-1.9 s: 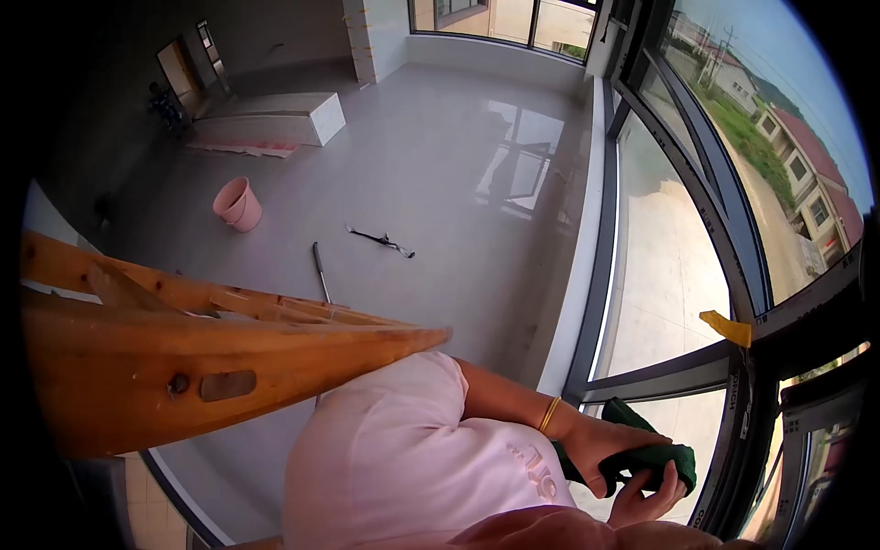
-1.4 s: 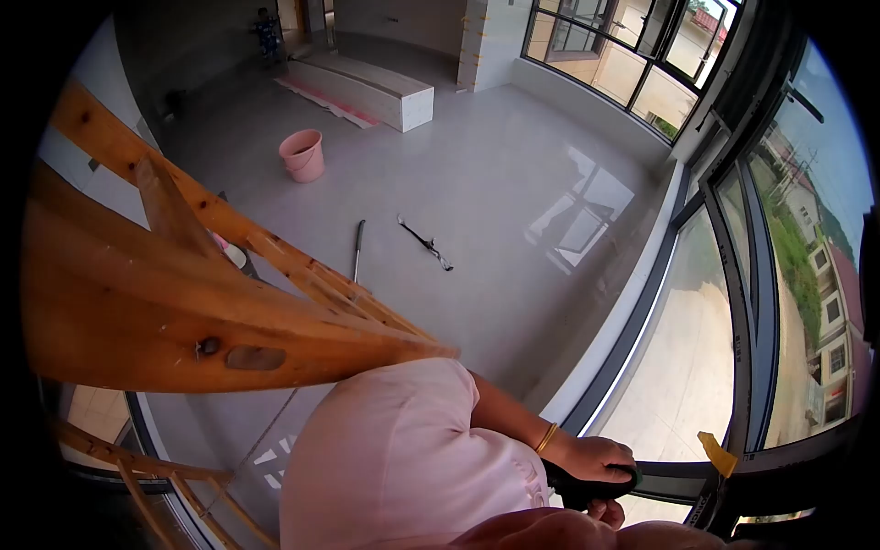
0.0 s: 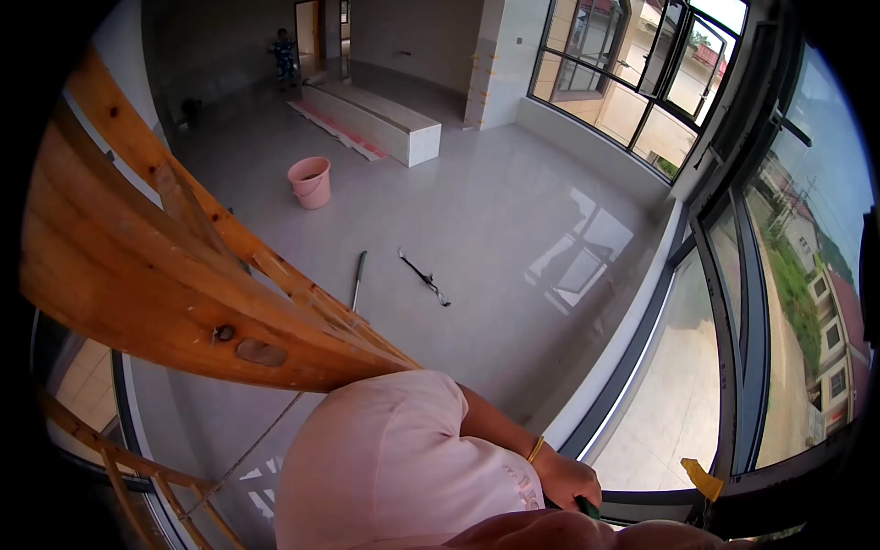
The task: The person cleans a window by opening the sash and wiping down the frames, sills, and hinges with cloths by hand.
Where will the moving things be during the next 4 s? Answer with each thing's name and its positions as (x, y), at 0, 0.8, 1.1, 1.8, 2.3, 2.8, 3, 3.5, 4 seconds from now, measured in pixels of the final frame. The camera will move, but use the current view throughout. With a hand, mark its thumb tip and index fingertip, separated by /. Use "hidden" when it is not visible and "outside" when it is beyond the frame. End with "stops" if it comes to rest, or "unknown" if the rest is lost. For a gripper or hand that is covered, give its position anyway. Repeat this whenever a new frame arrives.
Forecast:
green and black cleaning cloth: (587, 507) (592, 514) (587, 548) outside outside hidden hidden hidden hidden
left hand: (575, 524)/(575, 508) (581, 525)/(580, 511) (571, 537)/(589, 529) outside outside outside outside outside outside
right hand: (588, 477)/(588, 467) (597, 501)/(591, 487) outside/(598, 549) outside unknown

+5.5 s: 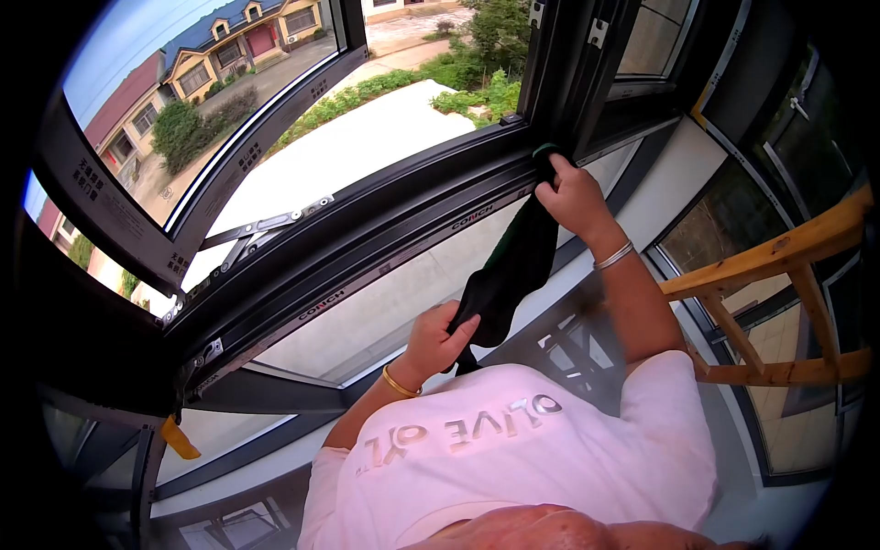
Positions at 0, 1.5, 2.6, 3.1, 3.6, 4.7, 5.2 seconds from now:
green and black cleaning cloth: (517, 261) (251, 398) (524, 235) (534, 236) (425, 287) (234, 411) (239, 411)
left hand: (477, 321)/(463, 328) (280, 430)/(281, 428) (474, 293)/(470, 297) (499, 272)/(486, 282) (420, 317)/(416, 319) (266, 447)/(271, 455) (259, 451)/(262, 455)
right hand: (543, 184)/(545, 160) (236, 370)/(220, 357) (560, 183)/(565, 163) (562, 174)/(557, 160) (423, 243)/(415, 231) (226, 399)/(209, 398) (241, 402)/(224, 407)

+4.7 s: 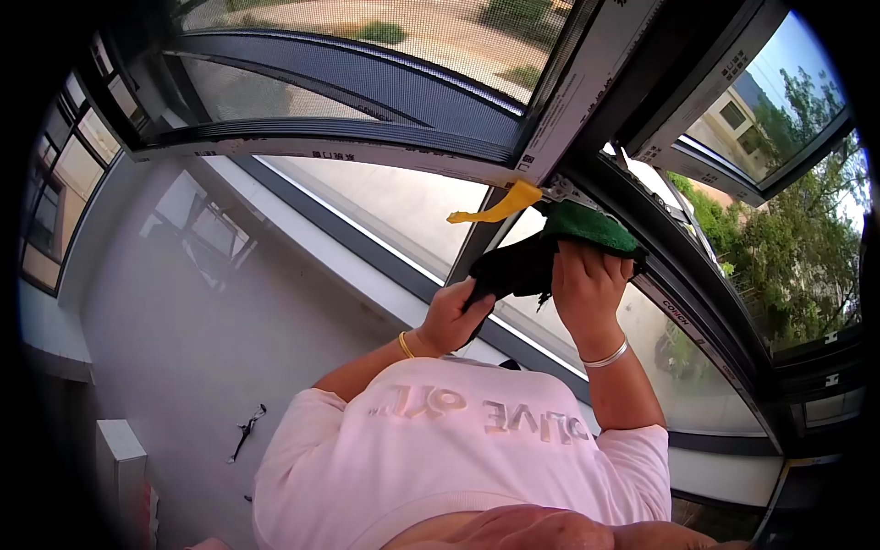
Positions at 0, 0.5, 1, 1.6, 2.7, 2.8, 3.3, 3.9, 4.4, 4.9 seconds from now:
green and black cleaning cloth: (536, 257) (539, 262) (537, 324) (537, 332) (532, 320) (537, 322) (544, 301) (537, 300) (550, 296) (545, 296)
left hand: (491, 298)/(478, 303) (480, 291)/(472, 293) (491, 287)/(495, 291) (516, 299)/(521, 291) (556, 270)/(555, 255) (562, 262)/(556, 243) (546, 236)/(528, 213) (541, 240)/(529, 213) (547, 242)/(541, 207) (541, 237)/(524, 198)
right hand: (563, 251)/(559, 231) (558, 265)/(559, 253) (596, 301)/(583, 276) (589, 293)/(569, 273) (529, 334)/(514, 320) (538, 328)/(522, 314) (549, 310)/(535, 296) (545, 301)/(529, 287) (555, 299)/(540, 287) (556, 298)/(538, 288)

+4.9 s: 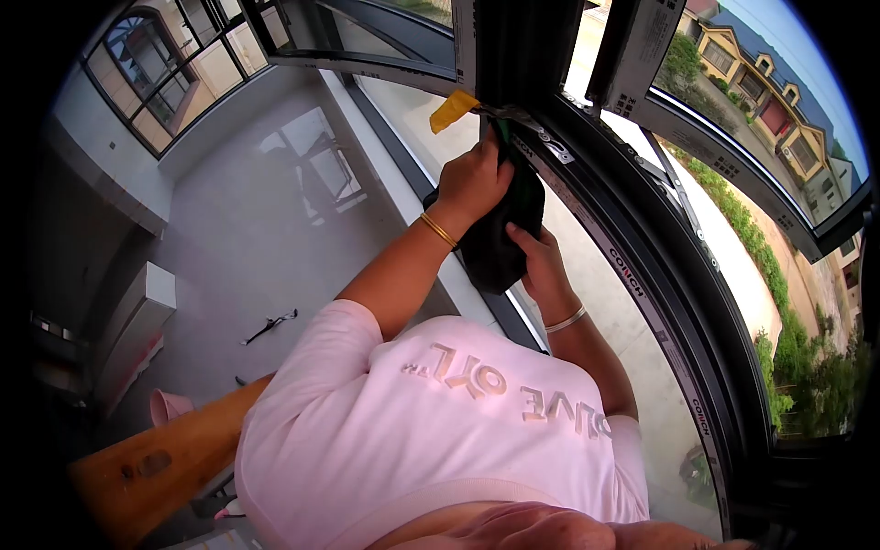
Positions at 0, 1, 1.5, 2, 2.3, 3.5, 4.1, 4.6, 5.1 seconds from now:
green and black cleaning cloth: (500, 220) (493, 223) (495, 246) (468, 218) (452, 239) (528, 205) (517, 192) (510, 202) (494, 187)
left hand: (507, 163)/(493, 125) (505, 163)/(496, 121) (522, 191)/(534, 161) (461, 163)/(484, 156) (468, 185)/(489, 182) (514, 224)/(520, 221) (507, 211)/(514, 212) (511, 214)/(523, 209) (491, 204)/(501, 199)
right hand: (510, 225)/(503, 217) (501, 223)/(490, 218) (501, 249)/(493, 234) (502, 241)/(523, 209) (489, 215)/(495, 193) (552, 122)/(549, 115) (523, 111)/(518, 98) (510, 120)/(509, 98) (513, 124)/(511, 101)

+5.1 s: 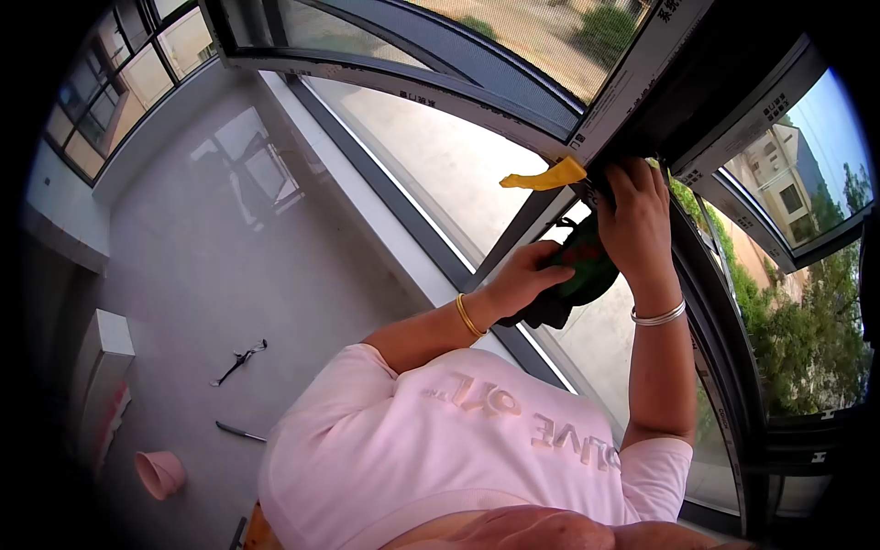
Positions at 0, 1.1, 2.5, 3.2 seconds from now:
green and black cleaning cloth: (580, 261) (591, 270) (602, 364) (700, 447)
left hand: (569, 273)/(573, 265) (567, 283)/(571, 275) (604, 326)/(610, 320) (681, 439)/(683, 431)
right hand: (610, 199)/(612, 172) (616, 213)/(634, 200) (657, 296)/(676, 282) (733, 445)/(745, 439)

